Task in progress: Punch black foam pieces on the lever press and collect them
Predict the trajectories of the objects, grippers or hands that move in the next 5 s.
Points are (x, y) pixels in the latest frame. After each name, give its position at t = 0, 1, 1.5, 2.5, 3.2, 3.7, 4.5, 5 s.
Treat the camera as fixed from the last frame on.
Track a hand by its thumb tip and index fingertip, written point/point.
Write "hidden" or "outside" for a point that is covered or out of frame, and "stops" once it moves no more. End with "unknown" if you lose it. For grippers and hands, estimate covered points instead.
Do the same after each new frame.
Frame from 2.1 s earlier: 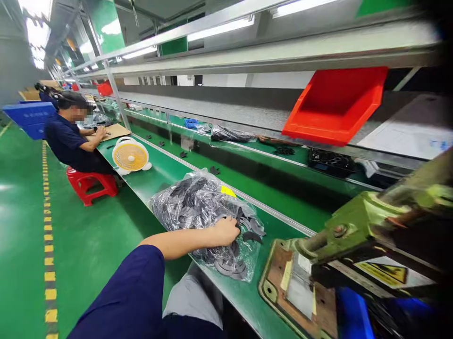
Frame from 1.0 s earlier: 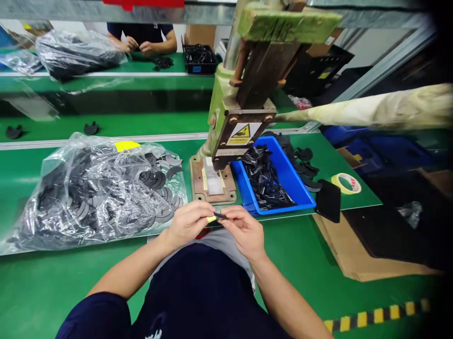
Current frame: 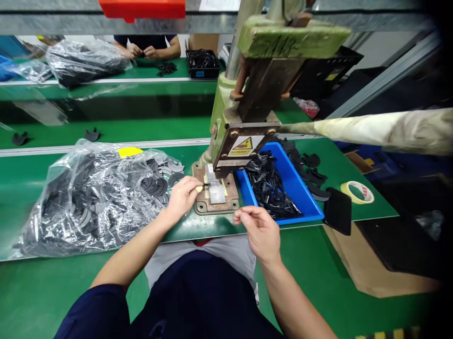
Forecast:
tape-wrapped press lever: (375, 128) (304, 182) (291, 185) (292, 185) (294, 185) (290, 182) stops
thin black plastic piece: (207, 186) (215, 182) (217, 184) (217, 184) hidden hidden hidden hidden
curved black foam piece: hidden hidden (173, 178) (199, 179) (204, 185) (203, 182) stops
curved black foam piece: hidden hidden hidden hidden hidden hidden (162, 171) (180, 172)
left hand: (200, 188)/(204, 189) (203, 189)/(213, 184) (173, 182)/(173, 178) (205, 186)/(196, 178) (207, 184)/(203, 182) (208, 184)/(202, 181) (160, 175)/(166, 170) (185, 176)/(178, 172)
right hand: (241, 214)/(241, 211) (338, 258)/(314, 247) (304, 241)/(298, 244) (296, 238)/(299, 242) (302, 240)/(304, 245) (304, 242)/(301, 244) (294, 235)/(298, 242) (293, 233)/(299, 243)

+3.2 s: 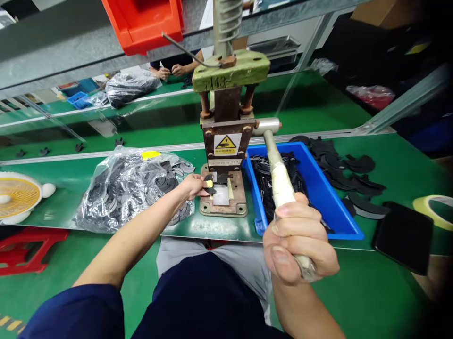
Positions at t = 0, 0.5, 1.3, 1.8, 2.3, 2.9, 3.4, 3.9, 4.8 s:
tape-wrapped press lever: (282, 186) (280, 183) (289, 186) (287, 185) (281, 184) (275, 182) (273, 182) (274, 184) (335, 146)
curved black foam piece: hidden hidden (174, 171) (182, 172) (196, 184) (210, 186) (214, 187) (212, 187) (209, 185)
left hand: (212, 186)/(207, 183) (213, 186)/(207, 182) (172, 175)/(178, 171) (184, 175)/(181, 172) (193, 181)/(195, 179) (214, 183)/(208, 179) (214, 184)/(211, 179) unknown
right hand: (274, 243)/(280, 251) (275, 245)/(282, 251) (268, 238)/(280, 249) (268, 235)/(277, 249) (269, 236)/(277, 249) (266, 239)/(276, 250) (268, 241)/(278, 250) (271, 238)/(280, 249) unknown

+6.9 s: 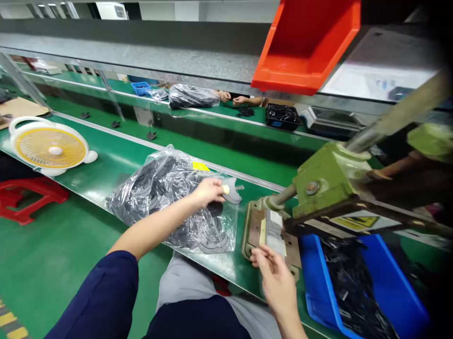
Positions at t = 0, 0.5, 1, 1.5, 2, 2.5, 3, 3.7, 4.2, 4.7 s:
curved black foam piece: (231, 191) (191, 144) (198, 144) stops
thin black plastic piece: hidden hidden hidden hidden (350, 276) (397, 294) outside (310, 307) (306, 297) (294, 239)
left hand: (230, 189)/(224, 189) (192, 147)/(191, 146) (202, 144)/(202, 139) (230, 198)/(233, 198) (224, 201)/(221, 201) (260, 236)/(260, 234) (314, 313)/(314, 311) (284, 298)/(290, 304) (284, 298)/(292, 300) (270, 230)/(273, 232)

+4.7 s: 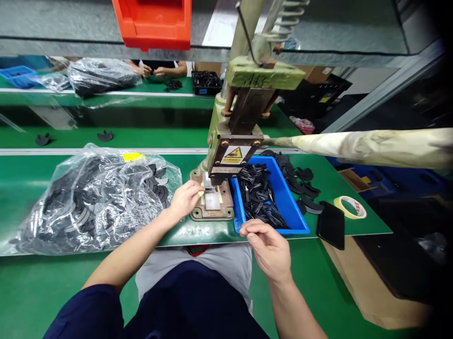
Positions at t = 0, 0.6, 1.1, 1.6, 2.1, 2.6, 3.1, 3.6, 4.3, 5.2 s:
tape-wrapped press lever: (361, 146) (376, 146) (275, 193) (274, 190) (272, 188) (270, 188) (271, 188) (272, 192) stops
curved black foam piece: hidden hidden hidden (160, 175) (175, 179) (176, 178) (200, 188) stops
left hand: (200, 192)/(204, 192) (198, 192)/(209, 189) (199, 192)/(209, 190) (161, 183)/(164, 182) (171, 184)/(180, 183) (176, 184)/(174, 180) (209, 188)/(200, 186) (203, 190)/(199, 189) (199, 190)/(201, 188) (160, 192)/(165, 188)

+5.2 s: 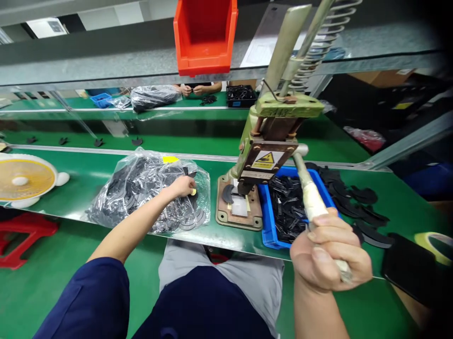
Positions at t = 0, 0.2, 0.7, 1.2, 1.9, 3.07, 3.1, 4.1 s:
tape-wrapped press lever: (314, 201) (313, 201) (314, 200) (316, 198) (316, 201) (315, 200) (315, 198) (448, 149)
curved black foam piece: hidden (194, 196) (199, 190) (212, 182) (234, 196) (233, 197) (233, 197) (228, 204)
left hand: (190, 191)/(195, 188) (190, 200)/(192, 194) (198, 192)/(201, 186) (212, 186)/(211, 183) (234, 192)/(230, 189) (233, 194)/(230, 192) (232, 193)/(228, 190) (229, 207)/(223, 202)
right hand: (314, 246)/(320, 258) (314, 246)/(319, 257) (312, 244)/(318, 255) (313, 245)/(317, 255) (312, 246)/(317, 255) (312, 246)/(319, 256) (313, 246)/(320, 257) (255, 207)/(250, 205)

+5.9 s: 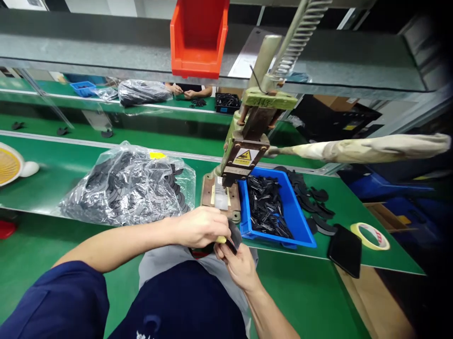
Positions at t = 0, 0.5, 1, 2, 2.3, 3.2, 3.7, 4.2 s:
curved black foam piece: (231, 238) (231, 241) (230, 240) (221, 223) (219, 223) (216, 221) (219, 215) (218, 210)
left hand: (225, 239)/(226, 244) (222, 248)/(223, 256) (226, 243)/(223, 247) (216, 224)/(217, 211) (218, 224)/(217, 218) (213, 222)/(213, 220) (213, 216)/(218, 208) (217, 217)/(212, 211)

